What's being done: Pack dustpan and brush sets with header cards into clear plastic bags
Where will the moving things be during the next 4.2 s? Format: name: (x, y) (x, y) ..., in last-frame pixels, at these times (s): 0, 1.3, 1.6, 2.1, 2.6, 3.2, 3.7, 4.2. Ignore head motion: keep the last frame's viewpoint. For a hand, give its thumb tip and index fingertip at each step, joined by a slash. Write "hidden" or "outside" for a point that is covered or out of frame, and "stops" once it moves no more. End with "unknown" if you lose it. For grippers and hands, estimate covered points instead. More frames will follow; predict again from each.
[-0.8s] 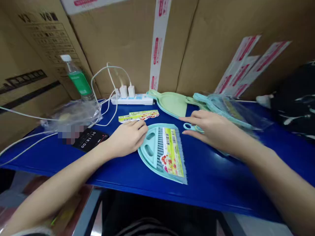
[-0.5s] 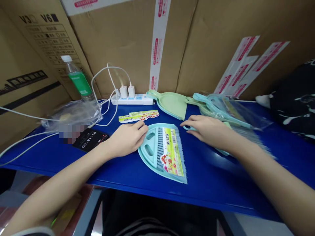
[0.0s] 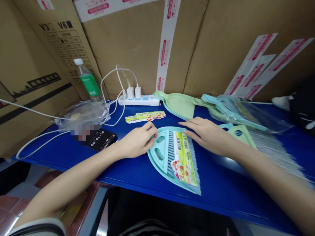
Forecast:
blue dustpan and brush set with header card: (173, 156) (173, 156) (173, 156) (178, 161) (181, 160) (190, 150) (196, 142) (195, 148)
clear plastic bag: (83, 115) (76, 118) (76, 117) (76, 118) (75, 118) (88, 125) (141, 136) (146, 140)
left hand: (153, 138)/(156, 139) (110, 118)/(105, 117) (111, 118)/(108, 115) (107, 119)/(107, 116) (110, 120)/(106, 120) (124, 125)/(129, 126) (160, 160)/(164, 160) (155, 153)/(164, 159)
right hand: (183, 129)/(177, 126) (185, 129)/(180, 139) (180, 131)/(180, 137) (182, 128)/(189, 138) (186, 125)/(192, 135) (194, 117)/(203, 128) (198, 109)/(213, 121) (199, 116)/(207, 127)

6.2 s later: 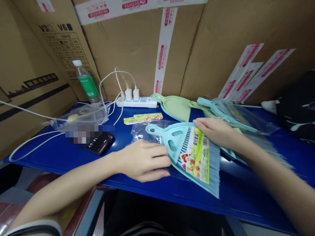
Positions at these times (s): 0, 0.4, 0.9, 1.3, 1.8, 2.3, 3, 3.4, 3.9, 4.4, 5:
blue dustpan and brush set with header card: (189, 152) (181, 160) (178, 159) (177, 156) (172, 154) (169, 153) (161, 154) (155, 151) (153, 151) (153, 149) (158, 147)
clear plastic bag: (153, 143) (150, 154) (146, 154) (153, 156) (152, 155) (151, 154) (150, 154) (150, 153) (150, 153) (150, 151) (156, 150)
left hand: (171, 174)/(163, 169) (162, 152)/(162, 152) (125, 130)/(124, 135) (134, 132)/(138, 137) (134, 130)/(138, 125) (136, 129)/(136, 122) (129, 128)/(136, 126) (125, 125)/(133, 123) (124, 124)/(132, 121) (125, 126)/(131, 126) (125, 127)/(132, 128)
right hand: (191, 121)/(201, 132) (184, 126)/(193, 137) (184, 126)/(193, 137) (184, 125)/(188, 133) (183, 124)/(186, 129) (181, 125)/(184, 130) (178, 125)/(192, 137) (180, 129)/(189, 140) (182, 137)/(185, 143) (184, 135)/(184, 139) (184, 134)/(182, 128)

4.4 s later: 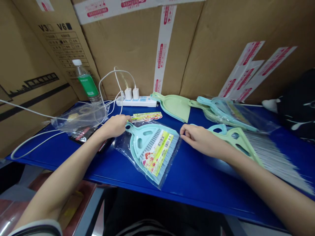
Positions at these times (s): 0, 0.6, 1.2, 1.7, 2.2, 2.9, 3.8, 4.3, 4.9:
blue dustpan and brush set with header card: (152, 148) (157, 146) (153, 141) (153, 141) (151, 140) (151, 137) (156, 137) stops
clear plastic bag: (149, 150) (155, 149) (158, 149) (158, 148) (157, 147) (158, 146) (161, 149) stops
left hand: (124, 125)/(130, 125) (124, 126)/(131, 127) (122, 123)/(129, 124) (122, 122)/(128, 123) (127, 115)/(125, 118) (162, 176)/(165, 167) (157, 174)/(154, 168) (159, 160)/(155, 155) (157, 161)/(151, 161)
right hand: (182, 134)/(183, 137) (183, 133)/(181, 127) (187, 134)/(182, 129) (181, 134)/(181, 129) (180, 134)/(171, 126) (178, 127)/(171, 130) (188, 143)/(186, 145) (181, 140)/(185, 148) (180, 148)/(186, 155)

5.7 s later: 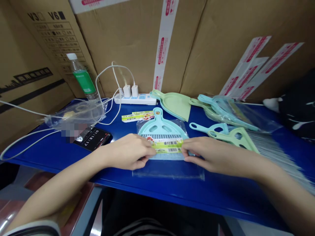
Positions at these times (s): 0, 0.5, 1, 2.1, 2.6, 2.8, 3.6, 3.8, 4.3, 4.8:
left hand: (146, 157)/(143, 163) (145, 156)/(141, 162) (147, 156)/(146, 159) (147, 155)/(146, 157) (146, 156)/(146, 158) (146, 157)/(145, 159) (147, 154)/(147, 154) stops
right hand: (185, 156)/(190, 162) (181, 156)/(188, 163) (175, 158)/(179, 157) (169, 156)/(159, 149) (169, 156)/(154, 151) (170, 157)/(153, 152) (170, 153)/(153, 154) (170, 153)/(154, 154) (170, 153)/(156, 156) (170, 155)/(161, 160)

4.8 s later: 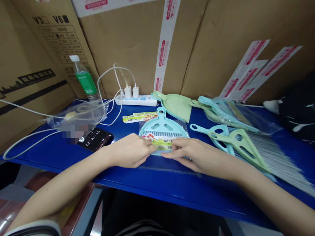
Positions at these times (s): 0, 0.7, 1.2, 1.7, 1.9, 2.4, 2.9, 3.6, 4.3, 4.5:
left hand: (147, 154)/(147, 156) (151, 175)/(147, 159) (145, 159)/(146, 160) (149, 154)/(147, 160) (147, 154)/(149, 158) (146, 154)/(148, 157) (146, 154)/(146, 159) (146, 150)/(148, 154) (149, 153)/(149, 156) (150, 152)/(149, 155)
right hand: (171, 156)/(162, 161) (173, 158)/(169, 165) (172, 155)/(166, 162) (173, 154)/(168, 163) (171, 155)/(169, 164) (176, 160)/(171, 162) (175, 155)/(173, 164) (175, 154)/(171, 158) (177, 154)/(177, 162) (176, 151)/(175, 160)

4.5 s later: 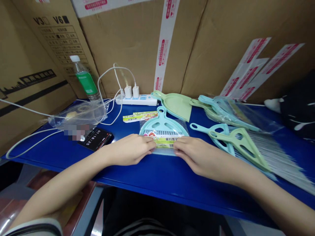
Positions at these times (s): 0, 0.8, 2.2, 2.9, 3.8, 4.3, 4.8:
left hand: (150, 151)/(149, 154) (153, 159)/(152, 165) (153, 153)/(150, 158) (152, 158)/(150, 161) (152, 163)/(148, 167) (154, 161)/(150, 167) (154, 159)/(150, 165)
right hand: (176, 150)/(175, 159) (179, 157)/(184, 168) (179, 157)/(186, 163) (177, 167)/(180, 163) (177, 166)/(172, 164) (175, 166)/(175, 171) (176, 162)/(179, 169)

